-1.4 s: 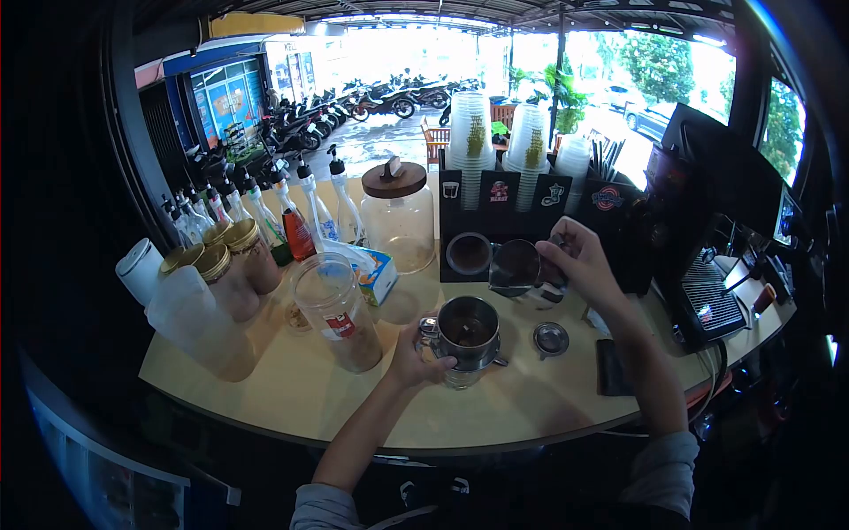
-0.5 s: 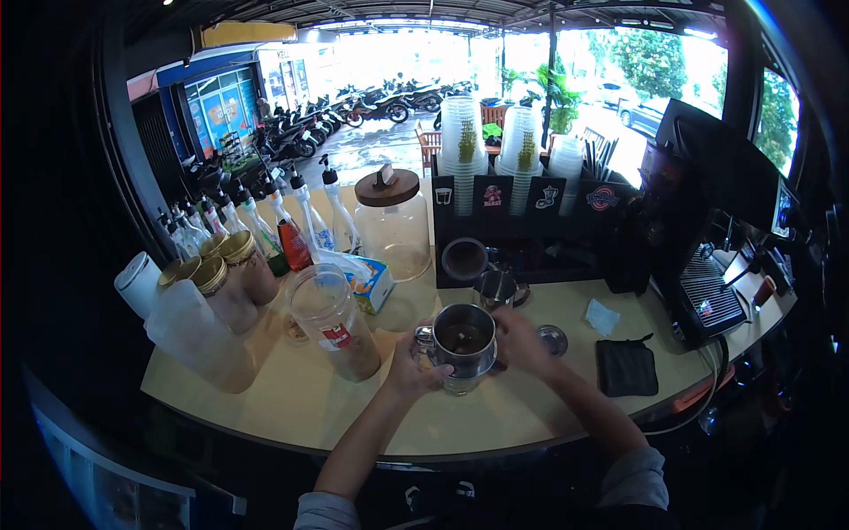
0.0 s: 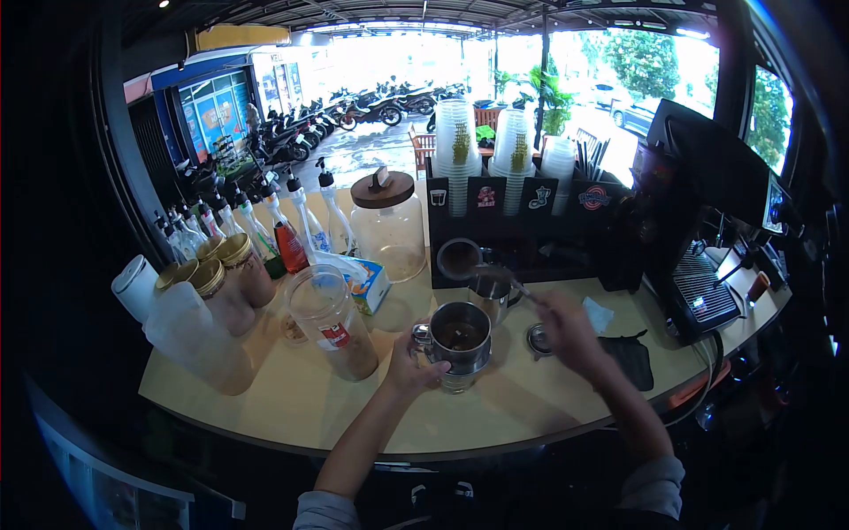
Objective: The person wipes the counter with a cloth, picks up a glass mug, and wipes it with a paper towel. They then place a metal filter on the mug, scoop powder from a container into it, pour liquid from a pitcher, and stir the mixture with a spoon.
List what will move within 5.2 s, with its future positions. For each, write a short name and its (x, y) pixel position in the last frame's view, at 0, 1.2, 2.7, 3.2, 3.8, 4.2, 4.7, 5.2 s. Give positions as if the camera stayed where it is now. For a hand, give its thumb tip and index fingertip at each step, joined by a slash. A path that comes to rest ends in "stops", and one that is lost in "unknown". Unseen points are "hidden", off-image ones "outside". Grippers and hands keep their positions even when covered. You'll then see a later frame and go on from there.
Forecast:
metal spoon: (517, 290) (473, 330) (485, 334) (483, 332) (513, 314) (519, 310) (520, 306) (512, 297)
left hand: (449, 364)/(441, 316) (450, 360)/(448, 317) (476, 355)/(456, 294) (459, 350)/(460, 282) (456, 356)/(461, 285) (456, 356)/(461, 286) (458, 359)/(466, 292) (458, 357)/(466, 290)
right hand: (537, 312)/(527, 297) (489, 349)/(486, 330) (493, 366)/(491, 346) (503, 357)/(498, 339) (529, 302)/(510, 311) (536, 299)/(516, 309) (527, 294)/(512, 305) (519, 286)/(504, 297)

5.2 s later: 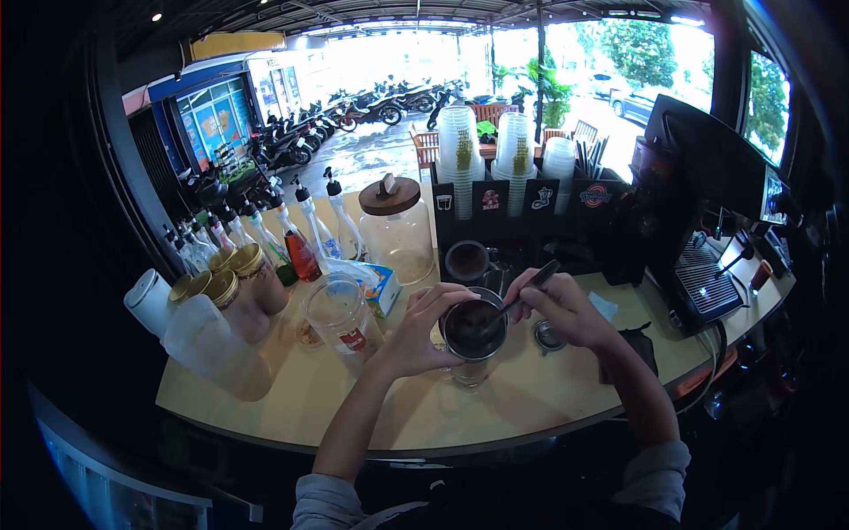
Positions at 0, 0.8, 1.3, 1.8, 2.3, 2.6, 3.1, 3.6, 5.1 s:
metal spoon: (517, 299) (521, 292) (513, 296) (523, 287) (517, 281) (521, 280) (519, 285) (513, 293) (511, 293)
right hand: (524, 288)/(510, 299) (526, 281)/(515, 293) (521, 284)/(511, 293) (520, 276)/(512, 288) (514, 271)/(508, 287) (517, 270)/(510, 284) (521, 271)/(513, 282) (521, 275)/(512, 286) (511, 283)/(504, 292)

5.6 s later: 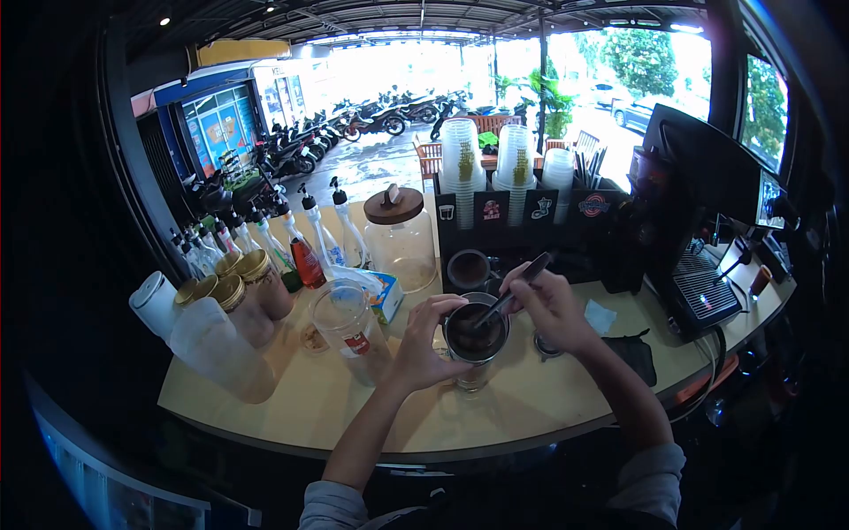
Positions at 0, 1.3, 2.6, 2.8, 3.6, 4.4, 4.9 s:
small steel pitcher: (495, 289) (495, 289) (495, 289) (495, 289) (495, 289) (512, 292) (505, 280)
metal spoon: (509, 294) (508, 292) (513, 293) (510, 295) (481, 283) (441, 306) (437, 304)
left hand: (473, 356)/(463, 300) (472, 360)/(468, 301) (483, 355)/(460, 302) (482, 358)/(459, 306) (467, 304)/(464, 297) (445, 302)/(443, 291) (440, 300)/(437, 286)
right hand: (514, 280)/(507, 288) (507, 281)/(502, 292) (527, 273)/(524, 277) (517, 281)/(517, 282) (509, 279)/(507, 270) (535, 280)/(534, 289) (524, 255)/(541, 257)

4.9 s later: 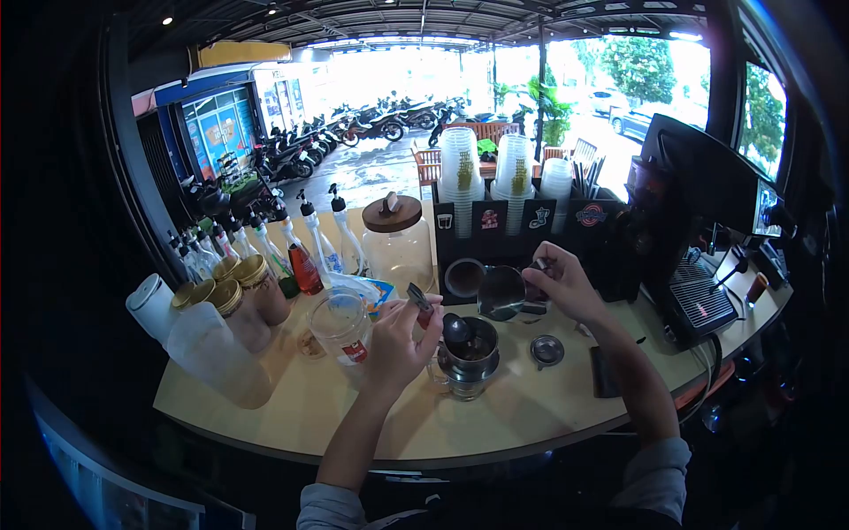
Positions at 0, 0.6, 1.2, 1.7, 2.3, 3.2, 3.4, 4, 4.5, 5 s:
small steel pitcher: (504, 293) (491, 299) (490, 300) (486, 294) (476, 290) (501, 298) (488, 300) (494, 291) (515, 292) (492, 318)
left hand: (438, 310)/(436, 296) (439, 312)/(436, 298) (437, 311)/(437, 298) (437, 309)/(438, 296) (437, 310)/(440, 297) (437, 310)/(438, 298) (436, 313)/(437, 300) (440, 312)/(441, 299) (443, 315)/(442, 304) (445, 322)/(444, 314)
right hand: (522, 266)/(538, 267) (502, 275)/(522, 270) (499, 276)/(520, 270) (499, 269)/(519, 262) (494, 267)/(514, 261) (515, 273)/(537, 269) (503, 274)/(523, 269) (510, 267)/(529, 264) (533, 269)/(548, 273) (514, 304)/(519, 310)

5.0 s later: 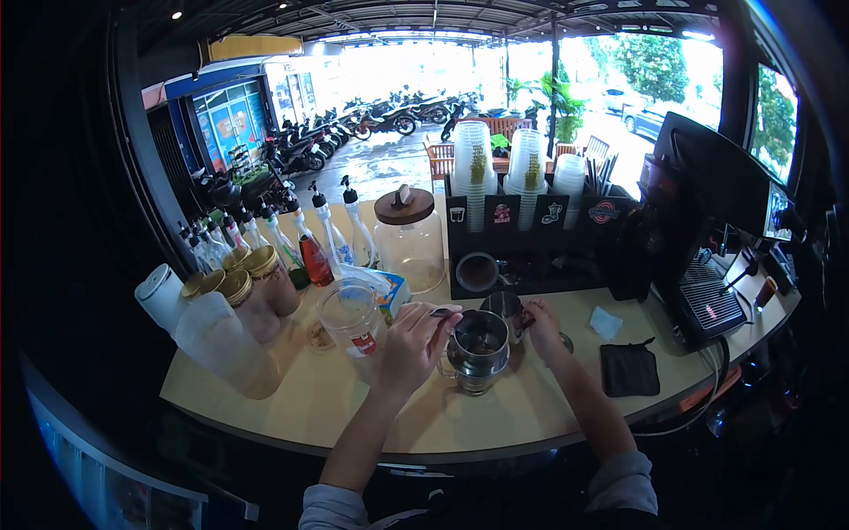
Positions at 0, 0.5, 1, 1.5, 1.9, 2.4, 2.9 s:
metal spoon: (451, 318) (471, 326) (492, 334) (520, 337) (524, 321) stops
left hand: (456, 315)/(455, 308) (486, 326)/(487, 316) (489, 365)/(472, 308) (491, 365)/(474, 320) (490, 355)/(474, 306) (487, 354)/(476, 299) (483, 357)/(474, 298)
right hand: (525, 299)/(529, 305) (514, 307)/(513, 268) (506, 340)/(493, 328) (516, 336)/(510, 338) (532, 312)/(519, 315) (537, 304)/(527, 306) (537, 299)/(528, 299)

